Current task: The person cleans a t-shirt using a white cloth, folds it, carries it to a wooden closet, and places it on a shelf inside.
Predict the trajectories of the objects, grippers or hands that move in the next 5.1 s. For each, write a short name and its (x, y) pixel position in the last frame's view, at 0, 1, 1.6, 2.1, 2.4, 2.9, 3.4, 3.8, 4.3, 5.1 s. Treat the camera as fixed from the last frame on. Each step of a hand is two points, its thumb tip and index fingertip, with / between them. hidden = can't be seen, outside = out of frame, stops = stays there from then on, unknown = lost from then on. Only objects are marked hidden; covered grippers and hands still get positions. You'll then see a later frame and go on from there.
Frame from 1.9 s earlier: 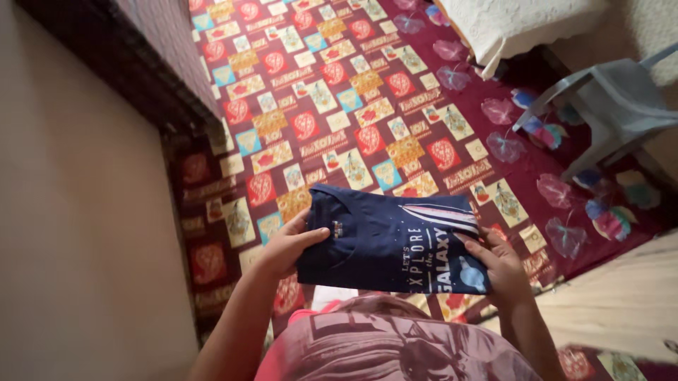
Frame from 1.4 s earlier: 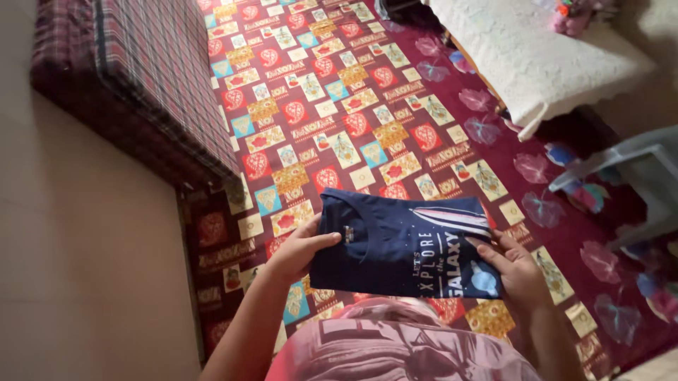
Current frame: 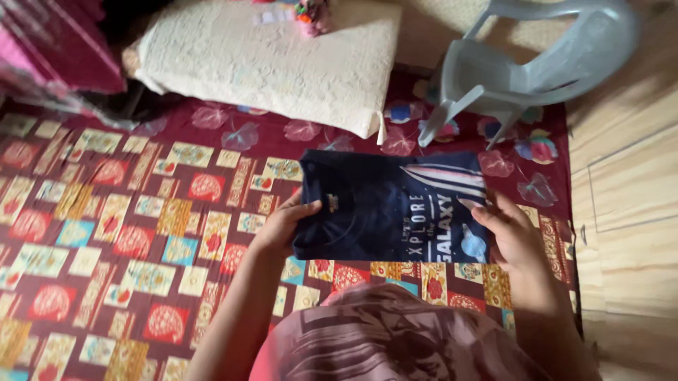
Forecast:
navy folded t-shirt with galaxy print: (390, 208) (172, 186) outside outside outside outside stops
left hand: (317, 204)/(324, 185) (82, 233)/(83, 214) outside outside outside outside outside outside outside outside
right hand: (476, 209)/(469, 187) (199, 127)/(188, 123) outside outside outside outside outside outside unknown

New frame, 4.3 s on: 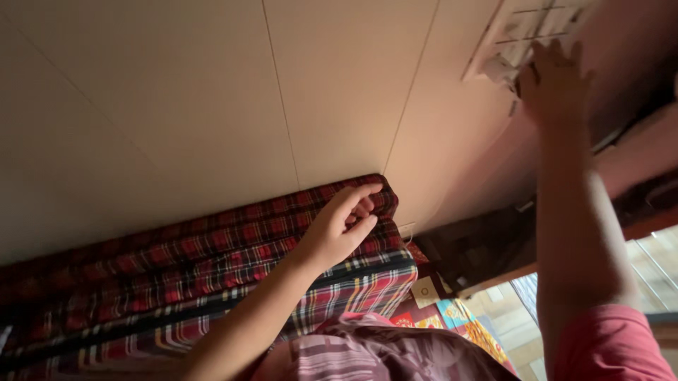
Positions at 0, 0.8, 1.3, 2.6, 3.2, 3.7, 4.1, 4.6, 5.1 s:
navy folded t-shirt with galaxy print: (4, 339) (4, 339) (4, 339) outside outside hidden hidden hidden hidden
left hand: (375, 221)/(380, 190) (210, 300)/(200, 271) outside outside unknown
right hand: (531, 73)/(538, 54) (287, 182)/(286, 175) outside outside outside unknown

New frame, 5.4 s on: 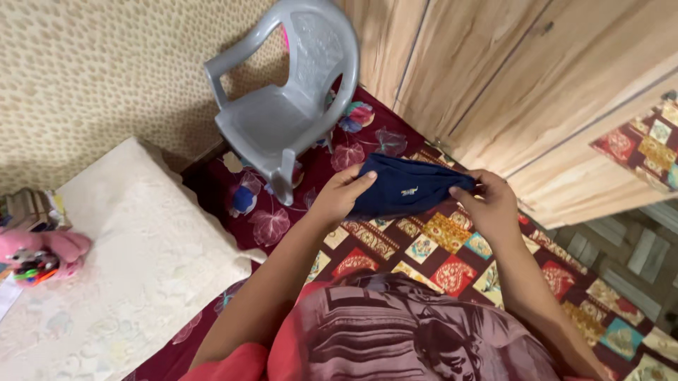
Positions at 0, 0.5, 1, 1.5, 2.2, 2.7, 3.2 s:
navy folded t-shirt with galaxy print: (408, 188) (418, 60) (429, 1) outside outside outside outside
wooden closet door: (386, 48) (386, 48) (386, 48) outside outside outside outside
left hand: (371, 174)/(382, 171) (396, 58)/(405, 51) outside outside outside outside outside
right hand: (451, 190)/(458, 179) (443, 48)/(417, 69) outside outside outside outside outside

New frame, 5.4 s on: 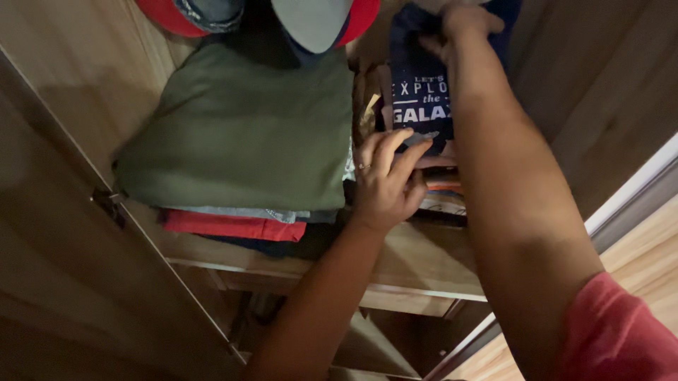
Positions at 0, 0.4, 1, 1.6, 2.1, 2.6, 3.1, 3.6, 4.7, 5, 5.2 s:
navy folded t-shirt with galaxy print: (426, 90) (435, 106) (429, 106) (415, 100) (439, 106) (444, 99) (478, 115) (419, 95) outside stops
wooden closet door: (74, 265) (74, 265) (74, 265) (74, 265) (74, 265) (74, 265) (74, 265) (74, 265) outside outside (322, 357)
left hand: (414, 172)/(426, 142) (413, 166)/(426, 134) (429, 176)/(451, 150) (448, 180)/(438, 134) (421, 169)/(424, 137) (509, 157)/(514, 120) (515, 50)/(490, 61) (493, 103)/(471, 78) unknown

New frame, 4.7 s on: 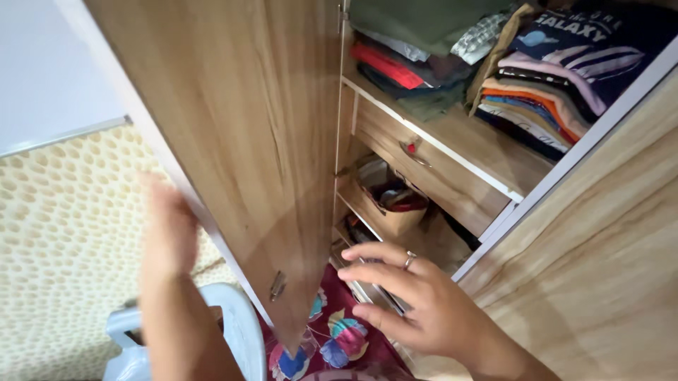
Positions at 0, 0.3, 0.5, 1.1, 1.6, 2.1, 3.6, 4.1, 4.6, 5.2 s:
wooden closet door: (233, 138) (280, 124) (382, 150) (416, 140) (387, 173) (292, 174) (458, 221) (458, 221) hidden hidden
left hand: (137, 183)/(181, 161) (261, 231)/(285, 208) (350, 260)/(360, 219) (473, 223)/(492, 188) (413, 256)/(409, 214) (297, 263)/(287, 223) outside/(641, 380) outside unknown
right hand: (360, 309)/(350, 274) (343, 302)/(340, 262) (366, 286)/(393, 231) (447, 376)/(472, 331) (407, 323)/(453, 267) (271, 376)/(308, 269) outside unknown

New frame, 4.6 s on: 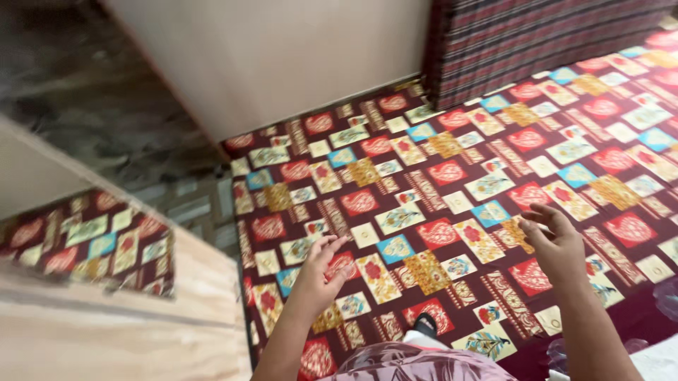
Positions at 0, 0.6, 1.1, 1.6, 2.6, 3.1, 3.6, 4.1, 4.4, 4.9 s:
left hand: (349, 265)/(343, 235) (457, 139)/(459, 121) (492, 42)/(496, 33) outside outside outside outside outside outside outside
right hand: (521, 221)/(526, 205) (641, 149)/(643, 141) (667, 61)/(675, 55) outside outside outside outside outside outside outside

